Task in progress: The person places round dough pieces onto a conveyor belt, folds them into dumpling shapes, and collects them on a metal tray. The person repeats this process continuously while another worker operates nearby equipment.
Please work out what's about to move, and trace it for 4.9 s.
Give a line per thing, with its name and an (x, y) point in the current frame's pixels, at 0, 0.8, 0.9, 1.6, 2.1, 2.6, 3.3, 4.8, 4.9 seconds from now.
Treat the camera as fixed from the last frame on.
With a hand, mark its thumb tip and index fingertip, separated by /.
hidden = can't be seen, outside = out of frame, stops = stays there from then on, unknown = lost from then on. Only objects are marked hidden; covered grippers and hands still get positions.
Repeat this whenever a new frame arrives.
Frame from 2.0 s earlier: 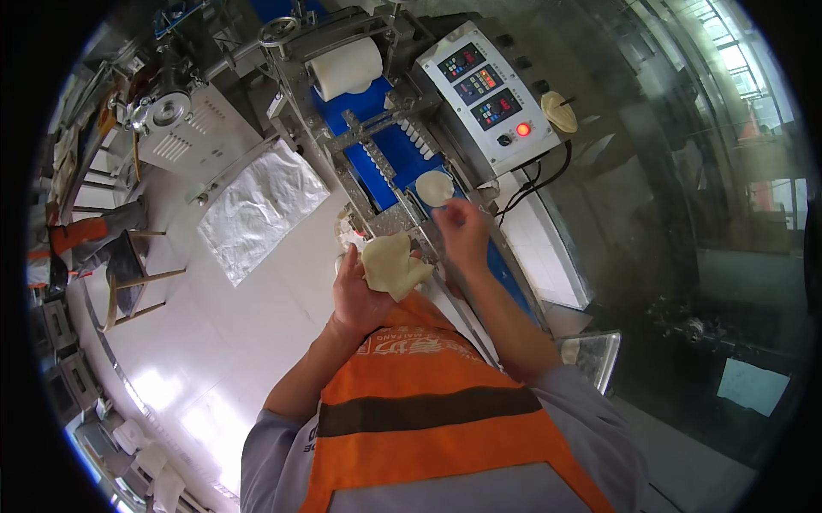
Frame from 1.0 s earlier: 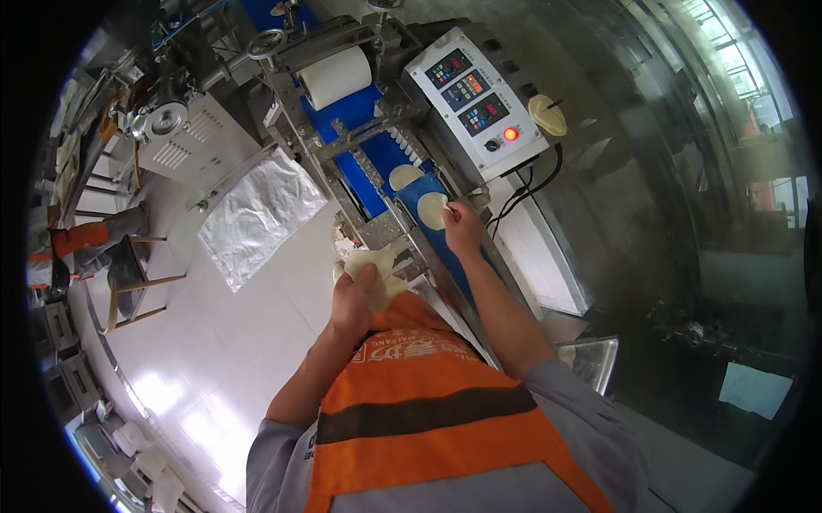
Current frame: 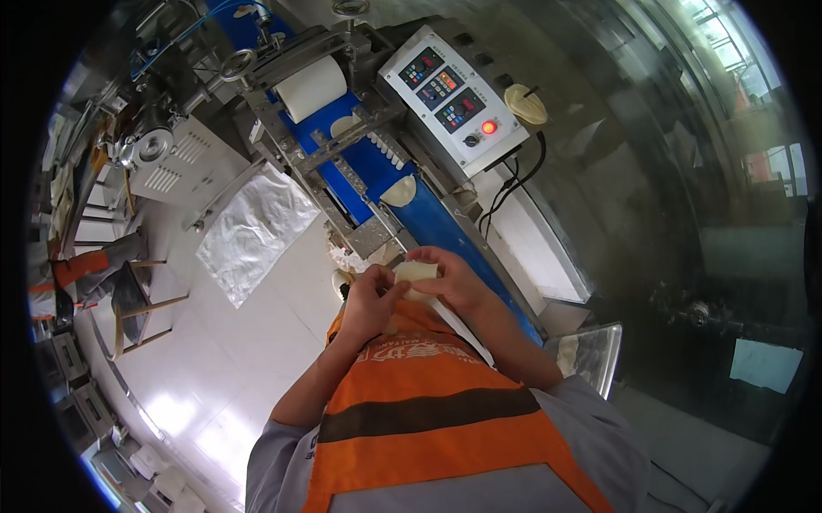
round dough wrapper: (416, 273) (414, 207) (413, 205) (393, 189) (393, 189) (393, 189) (393, 189) hidden hidden
round dough wrapper: hidden (367, 315) (365, 316) (365, 301) (398, 277) (397, 270) (414, 203) (378, 167) (378, 167)
left hand: (405, 284)/(393, 285) (361, 277)/(364, 276) (355, 276)/(357, 276) (352, 262)/(354, 255) (394, 276)/(395, 268) (383, 266)/(386, 265) (347, 263)/(352, 259) (340, 272)/(343, 266) (340, 272)/(344, 267)
right hand: (414, 279)/(414, 265) (415, 206)/(425, 207) (416, 202)/(431, 199) (370, 300)/(370, 290) (405, 266)/(404, 256) (407, 257)/(406, 250) (422, 200)/(432, 193) (410, 247)/(415, 251) (407, 248)/(413, 256)

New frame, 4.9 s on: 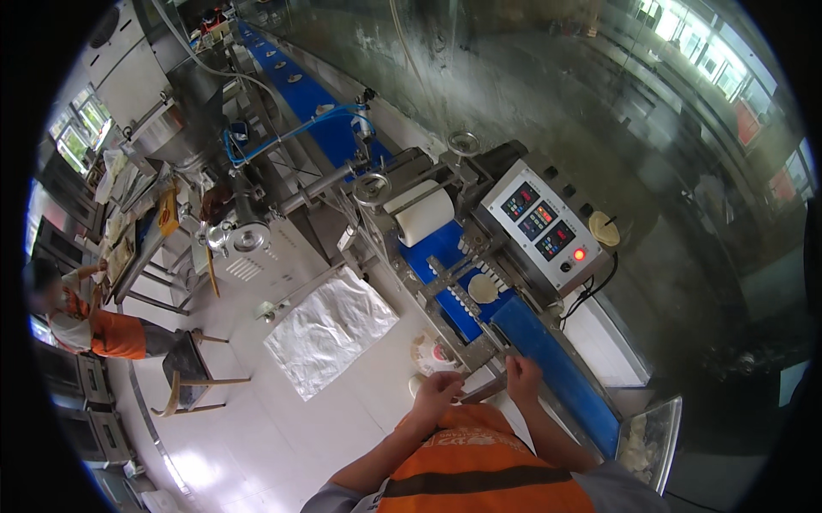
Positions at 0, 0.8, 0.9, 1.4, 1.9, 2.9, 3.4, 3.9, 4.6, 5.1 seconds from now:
stack of round dough wrappers: hidden hidden hidden hidden hidden (661, 434) (636, 422) (646, 429) (642, 441) (635, 453)
left hand: (461, 383)/(460, 378) (459, 380)/(459, 377) (459, 379)/(458, 376) (462, 382)/(461, 378) (464, 384)/(462, 379) (524, 420)/(526, 414) (555, 442)/(556, 437) (558, 441)/(558, 435) (564, 445)/(562, 439) (601, 438)/(608, 443)
right hand: (510, 359)/(514, 366) (501, 367)/(507, 380) (499, 368)/(507, 380) (499, 370)/(507, 381) (500, 372)/(507, 383) (578, 423)/(578, 429) (625, 420)/(636, 416) (638, 428)/(636, 428) (635, 441)/(639, 434) (626, 448)/(626, 435)

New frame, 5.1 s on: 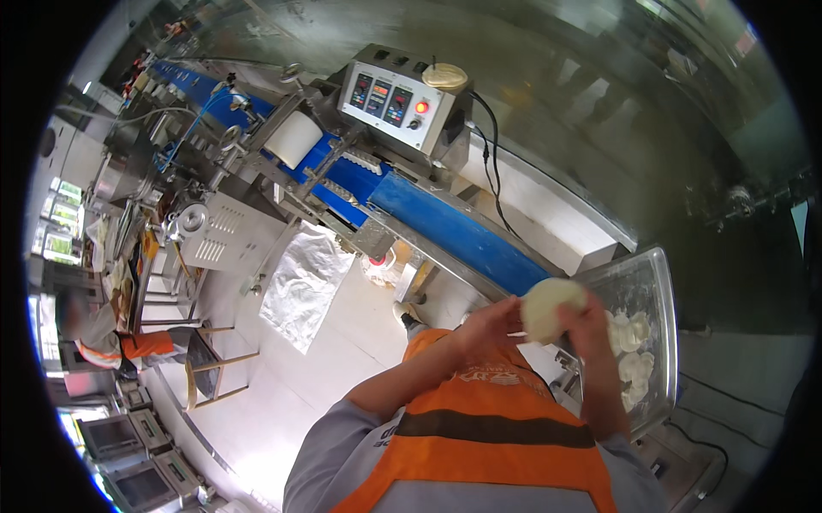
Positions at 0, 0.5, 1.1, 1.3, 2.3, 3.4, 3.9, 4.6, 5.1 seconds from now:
stack of round dough wrappers: (552, 309) (451, 295) (373, 260) (371, 268) (324, 231) (332, 222) (319, 228) (324, 235) (330, 228)
round dough wrapper: hidden hidden hidden hidden (395, 198) (346, 175) (346, 175) (346, 175) hidden
round dough wrapper: hidden hidden hidden hidden hidden hidden (361, 173) (360, 178) (285, 159)
left hand: (512, 296)/(533, 305) (459, 284)/(485, 282) (399, 283)/(413, 270) (389, 286)/(396, 269) (320, 248)/(354, 230) (362, 242)/(374, 231) (348, 245)/(352, 232) (335, 250)/(355, 236) (350, 249)/(371, 235)
right hand: (558, 309)/(557, 291) (464, 315)/(475, 295) (404, 276)/(400, 281) (422, 269)/(418, 266) (402, 194)/(417, 193) (373, 238)/(374, 247) (416, 192)/(403, 185) (394, 206)/(405, 203) (362, 262)/(362, 251)

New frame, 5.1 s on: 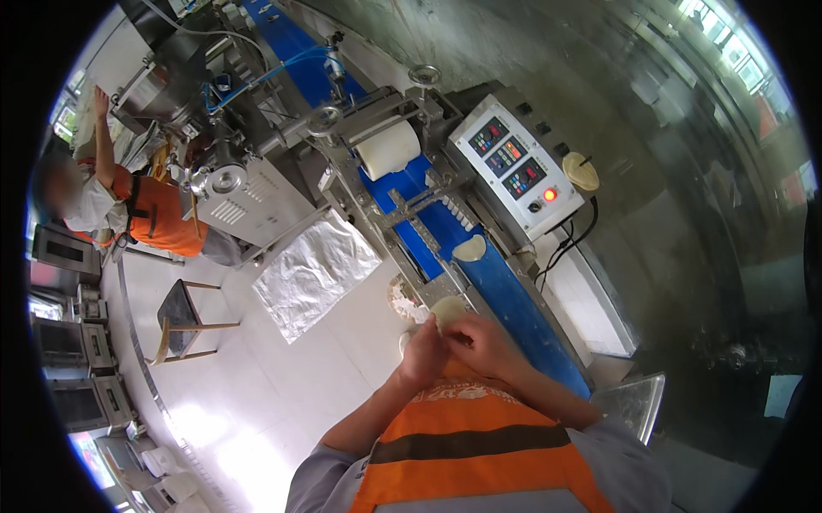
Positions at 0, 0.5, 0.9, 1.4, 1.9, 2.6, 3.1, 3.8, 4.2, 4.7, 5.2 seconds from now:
stack of round dough wrappers: (447, 314) (452, 318) (456, 316) (459, 313) (453, 312) (450, 321) (456, 333) (456, 337) (456, 338) (454, 337) (445, 334)
left hand: (433, 317)/(458, 309) (447, 326)/(455, 310) (440, 314)/(455, 308) (445, 319)/(462, 306) (451, 329)/(453, 314) (441, 331)/(450, 333) (455, 344)/(458, 330) (449, 343)/(455, 339) (460, 348)/(455, 339) (461, 347)/(453, 335) (449, 337)/(449, 332)
right hand: (449, 341)/(451, 329) (477, 312)/(469, 311) (500, 297)/(488, 301) (452, 345)/(456, 336) (456, 328)/(462, 333) (459, 333)/(460, 332) (469, 341)/(468, 338) (471, 346)/(468, 342) (471, 340)/(467, 344) (469, 339)/(467, 344) (461, 347)/(463, 343)

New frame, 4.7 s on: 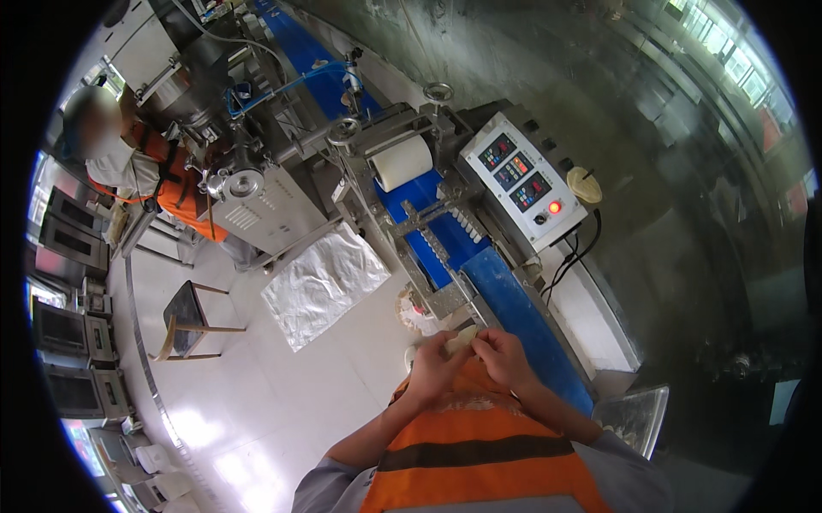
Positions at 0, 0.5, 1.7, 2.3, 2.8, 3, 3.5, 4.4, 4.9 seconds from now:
stack of round dough wrappers: (460, 340) (451, 337) (452, 328) (463, 310) (453, 314) (454, 313) (437, 327) (456, 346) (442, 340)
round dough wrapper: hidden hidden hidden hidden (472, 331) (481, 315) (481, 264) stops
left hand: (467, 349)/(459, 338) (455, 340)/(455, 336) (447, 326)/(438, 315) (470, 326)/(468, 315) (457, 326)/(453, 321) (437, 316)/(437, 316) (424, 319)/(430, 322) (454, 336)/(459, 331) (440, 333)/(444, 323)
right hand: (475, 342)/(472, 347) (466, 349)/(469, 345) (478, 336)/(473, 337) (473, 334)/(478, 333) (471, 327)/(470, 323) (498, 313)/(493, 309) (492, 265)/(488, 268) (467, 333)/(468, 322) (503, 291)/(511, 284)

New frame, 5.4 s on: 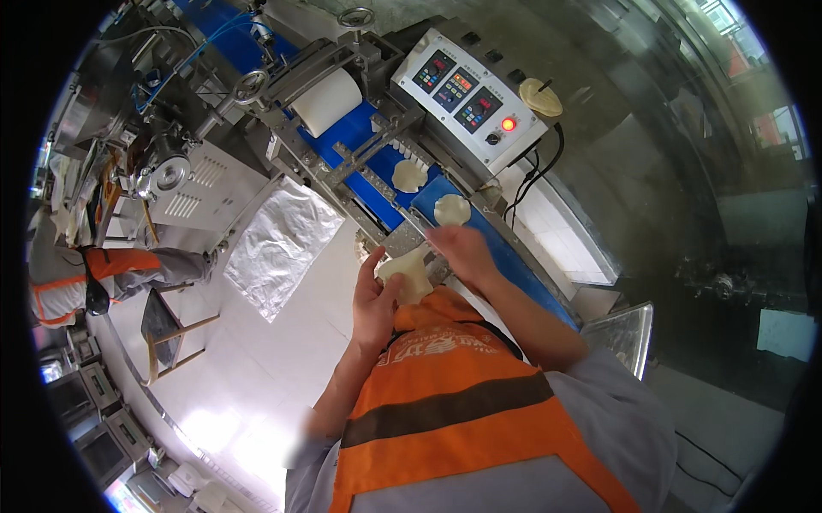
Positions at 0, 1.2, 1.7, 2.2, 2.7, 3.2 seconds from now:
round dough wrapper: hidden (472, 223) (452, 215) (437, 197) stops
round dough wrapper: hidden hidden (414, 286) (420, 279) (422, 277) (462, 227)
left hand: (400, 280)/(385, 251) (392, 281)/(397, 275) (409, 288)/(407, 277) (410, 278)/(407, 268) (419, 278)/(423, 274) (407, 276)/(406, 265)
right hand: (430, 240)/(435, 232) (477, 210)/(473, 207) (459, 210)/(470, 206) (427, 276)/(425, 266) (437, 266)/(432, 261) (469, 223)/(477, 215)

